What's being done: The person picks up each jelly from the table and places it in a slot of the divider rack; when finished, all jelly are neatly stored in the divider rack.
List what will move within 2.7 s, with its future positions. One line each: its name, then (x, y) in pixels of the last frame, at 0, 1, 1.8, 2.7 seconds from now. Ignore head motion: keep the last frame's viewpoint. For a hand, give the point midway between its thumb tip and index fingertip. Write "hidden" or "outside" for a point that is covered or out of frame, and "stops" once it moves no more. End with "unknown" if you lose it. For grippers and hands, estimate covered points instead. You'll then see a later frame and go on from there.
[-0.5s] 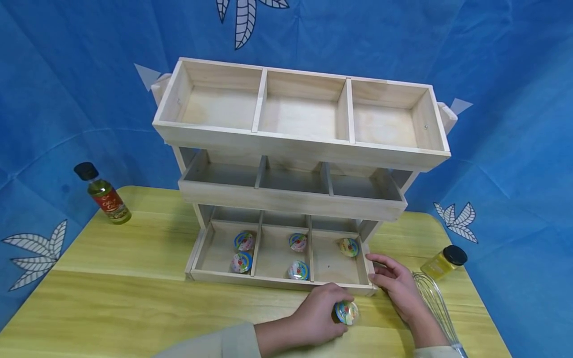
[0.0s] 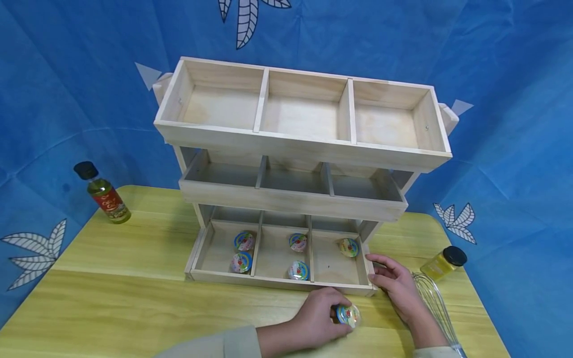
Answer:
small jelly cup with colorful lid: (348, 315) (350, 311) (354, 268) (352, 272)
left hand: (353, 315) (354, 312) (359, 271) (356, 272)

